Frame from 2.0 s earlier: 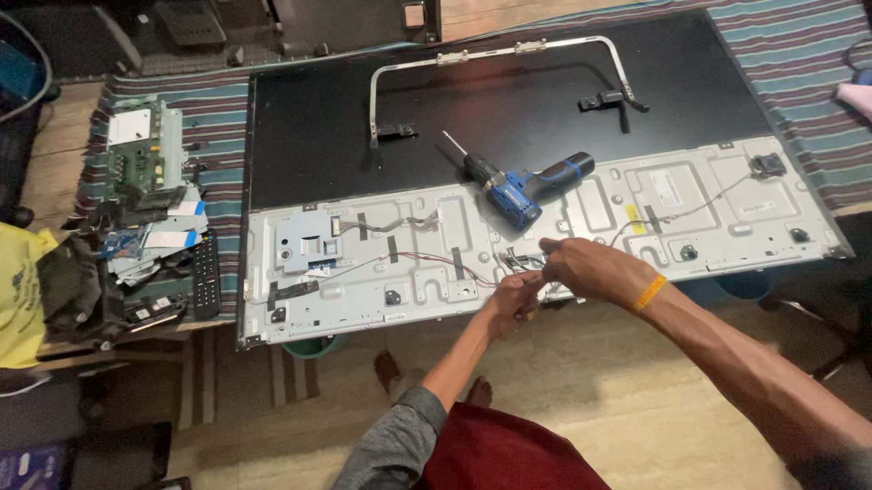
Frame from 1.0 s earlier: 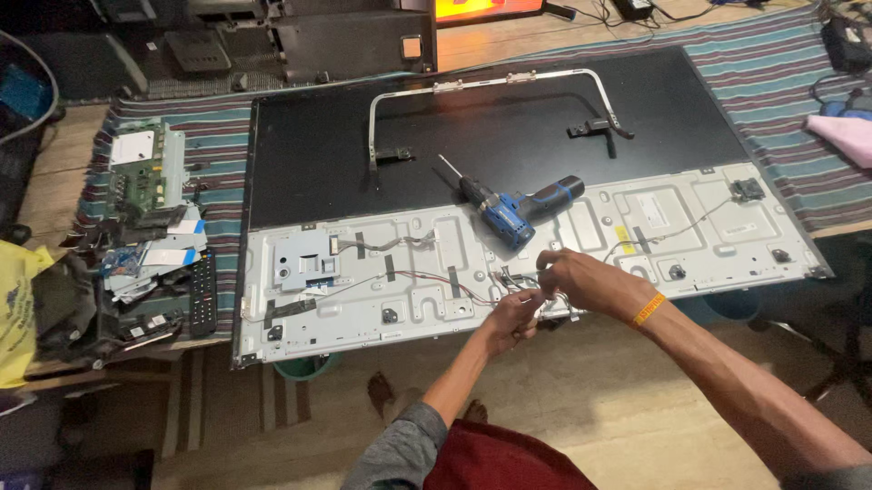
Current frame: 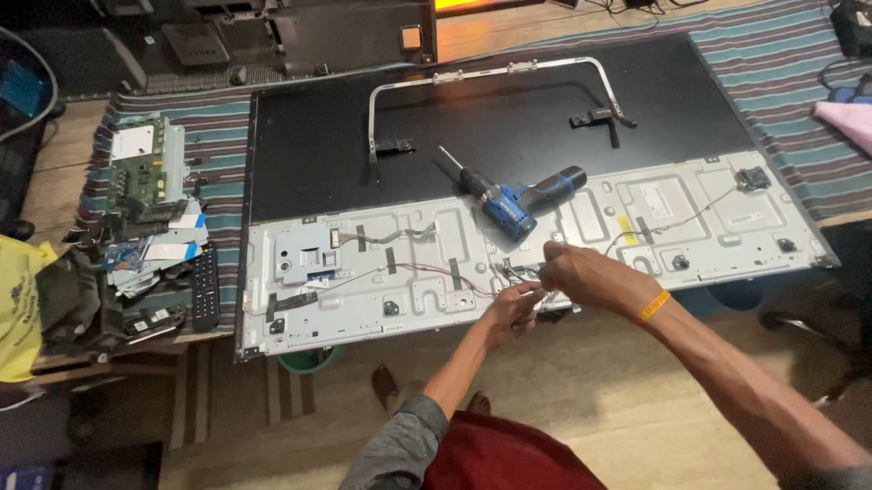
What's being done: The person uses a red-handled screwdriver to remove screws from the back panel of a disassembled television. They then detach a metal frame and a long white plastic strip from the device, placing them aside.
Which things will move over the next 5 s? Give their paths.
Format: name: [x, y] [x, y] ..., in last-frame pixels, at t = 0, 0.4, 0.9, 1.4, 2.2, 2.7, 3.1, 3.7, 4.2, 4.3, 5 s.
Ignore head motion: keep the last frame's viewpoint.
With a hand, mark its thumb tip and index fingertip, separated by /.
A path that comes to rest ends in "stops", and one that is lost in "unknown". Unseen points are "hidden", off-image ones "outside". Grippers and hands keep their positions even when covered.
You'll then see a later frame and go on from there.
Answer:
red-handled screwdriver: [546, 279] [553, 278] [555, 269] [581, 266] [602, 272] [582, 282] [580, 280] [557, 281] [568, 267] [564, 273] [589, 278]
left hand: [543, 290]/[553, 290] [544, 289]/[552, 290] [554, 289]/[544, 281] [517, 276]/[524, 288] [501, 273]/[503, 289] [505, 273]/[509, 290] [506, 273]/[510, 290] [511, 284]/[516, 299] [497, 275]/[515, 286] [499, 274]/[517, 286] [482, 280]/[490, 300]
right hand: [554, 281]/[558, 285] [550, 288]/[539, 262] [549, 280]/[553, 255] [593, 271]/[610, 237] [600, 272]/[632, 244] [578, 282]/[600, 250] [574, 281]/[589, 250] [551, 289]/[560, 268] [578, 276]/[588, 258] [577, 280]/[586, 258] [593, 271]/[607, 251]

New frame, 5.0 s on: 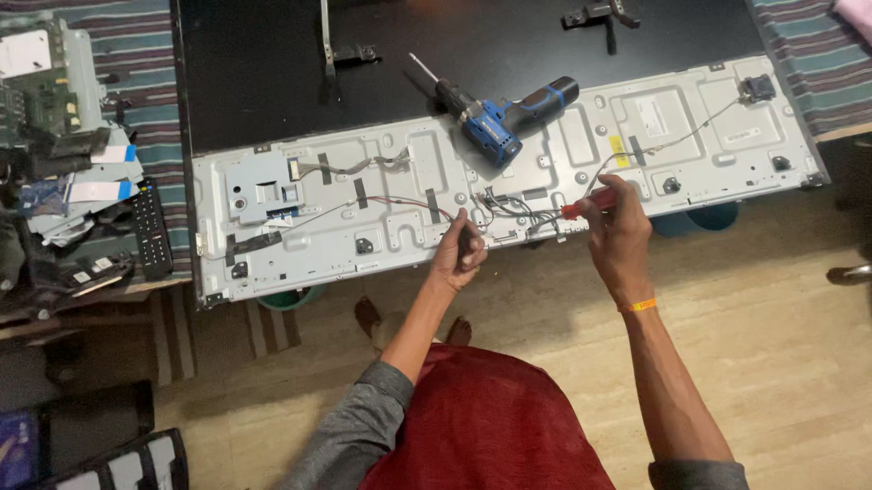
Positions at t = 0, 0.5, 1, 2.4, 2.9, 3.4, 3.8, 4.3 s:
red-handled screwdriver: [579, 207] [562, 209] [547, 211] [557, 197] [541, 204] [551, 199] [545, 203] [598, 210]
left hand: [461, 210]/[470, 231] [467, 210]/[474, 234] [464, 214]/[473, 234] [464, 220]/[470, 240] [465, 218]/[472, 238] [467, 219]/[476, 238] [473, 220]/[490, 229] [486, 222]/[502, 227]
right hand: [584, 199]/[601, 177] [556, 207]/[579, 197] [547, 207]/[572, 194] [524, 205]/[541, 195] [535, 212]/[545, 186] [531, 214]/[539, 197] [532, 211]/[537, 200] [560, 218]/[598, 189]

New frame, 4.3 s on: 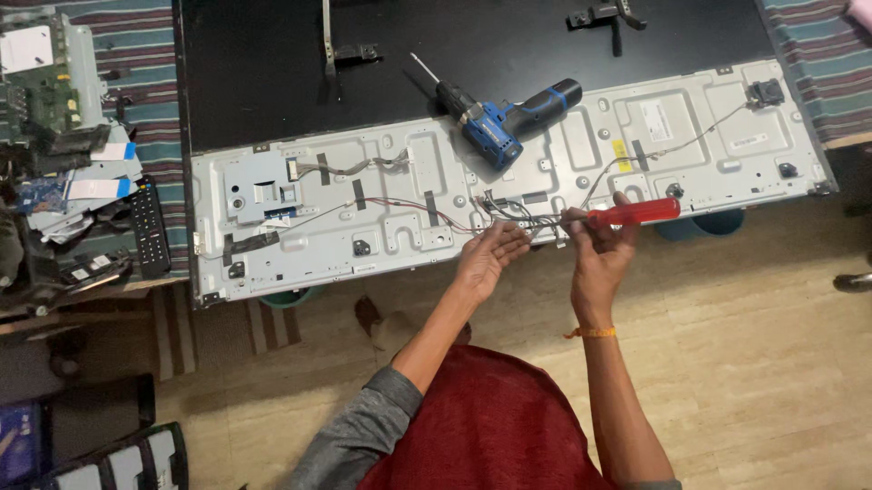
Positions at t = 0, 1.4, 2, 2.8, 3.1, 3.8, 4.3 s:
red-handled screwdriver: [616, 215] [686, 217] [799, 208] [825, 165] [818, 165] [804, 146] [796, 152]
handful of small screws: [492, 261] [479, 248] [558, 251] [658, 255] [672, 267] [689, 260] [680, 254]
left hand: [497, 222]/[513, 227] [475, 201]/[502, 208] [539, 172]/[563, 179] [643, 214]/[665, 219] [659, 227]/[681, 235] [685, 219]/[707, 228] [673, 213]/[695, 220]
right hand: [576, 222]/[617, 193] [669, 212]/[753, 211] [776, 207]/outside [800, 169]/outside [793, 169]/outside [820, 138]/[806, 139] [760, 159]/[784, 152]

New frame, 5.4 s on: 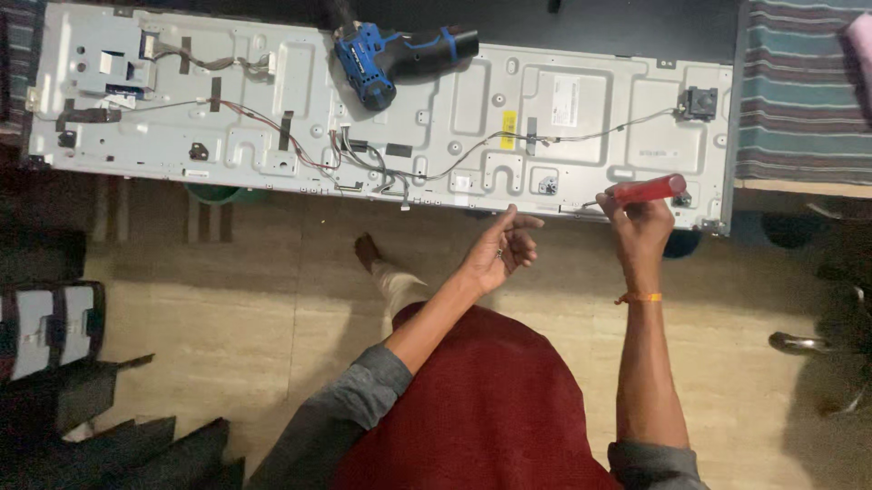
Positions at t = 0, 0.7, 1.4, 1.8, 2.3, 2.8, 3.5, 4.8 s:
red-handled screwdriver: [638, 192] [645, 192] [629, 176] [627, 188] [624, 190] [634, 191] [632, 182] [606, 194]
left hand: [510, 208]/[537, 226] [503, 203]/[546, 231] [496, 202]/[543, 220] [500, 204]/[542, 221] [506, 205]/[545, 222] [516, 208]/[546, 224] [566, 182]/[586, 191] [545, 197]/[564, 199]
right hand: [600, 199]/[616, 185] [607, 198]/[614, 188] [596, 195]/[599, 184] [595, 195]/[600, 178] [596, 193]/[608, 191] [605, 197]/[611, 188] [611, 188]/[648, 153] [608, 196]/[617, 195]

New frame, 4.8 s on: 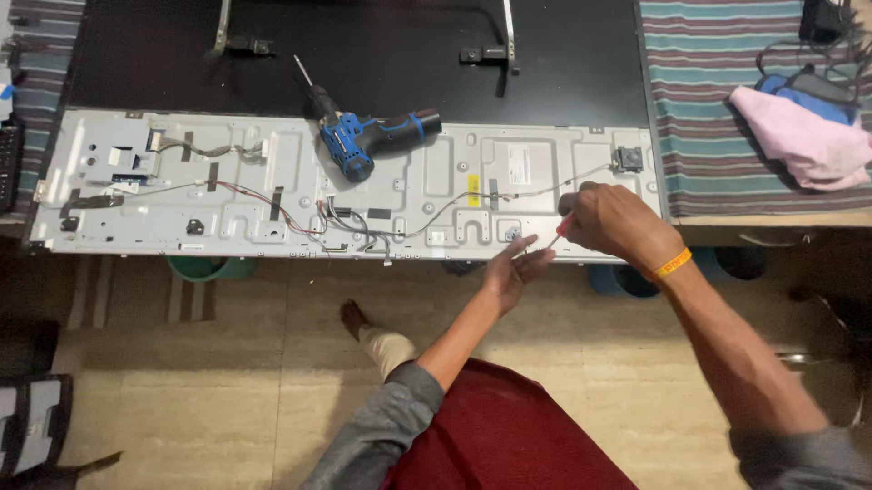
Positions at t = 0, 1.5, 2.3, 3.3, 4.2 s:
red-handled screwdriver: [565, 225] [574, 220] [572, 222] [719, 238] [716, 236]
handful of small screws: hidden hidden [494, 283] [514, 281] [516, 278]
left hand: [520, 239]/[537, 239] [495, 241]/[518, 247] [498, 241]/[519, 249] [518, 237]/[535, 252] [522, 240]/[542, 261]
right hand: [567, 226]/[575, 224] [575, 214]/[593, 210] [566, 221]/[569, 214] [733, 230]/[764, 215] [726, 234]/[753, 216]

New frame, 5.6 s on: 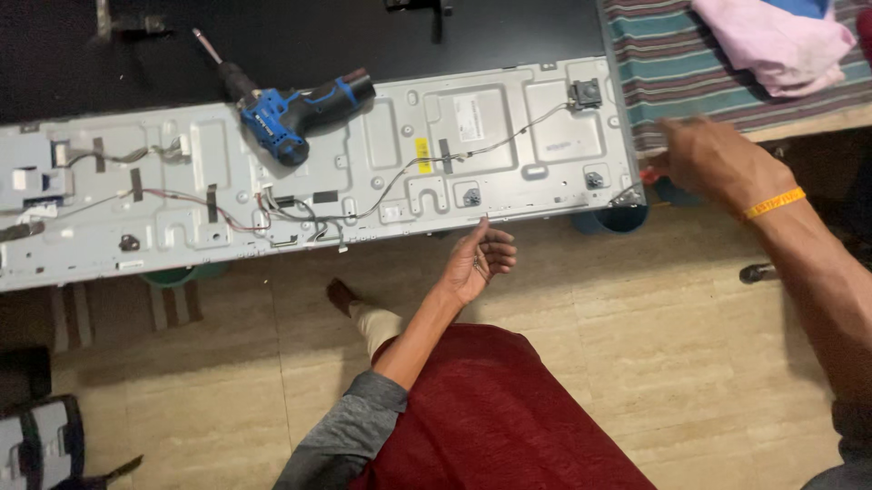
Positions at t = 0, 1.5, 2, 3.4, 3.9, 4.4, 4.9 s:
red-handled screwdriver: [650, 176] [636, 192] [658, 185] [660, 173] [651, 171] [660, 186] [655, 178]
right hand: [655, 164]/[649, 144] [654, 196]/[641, 196] [670, 165]/[698, 176] [651, 170]/[655, 161] [653, 167]/[658, 160] [677, 180]/[674, 170] [641, 185]/[643, 165]

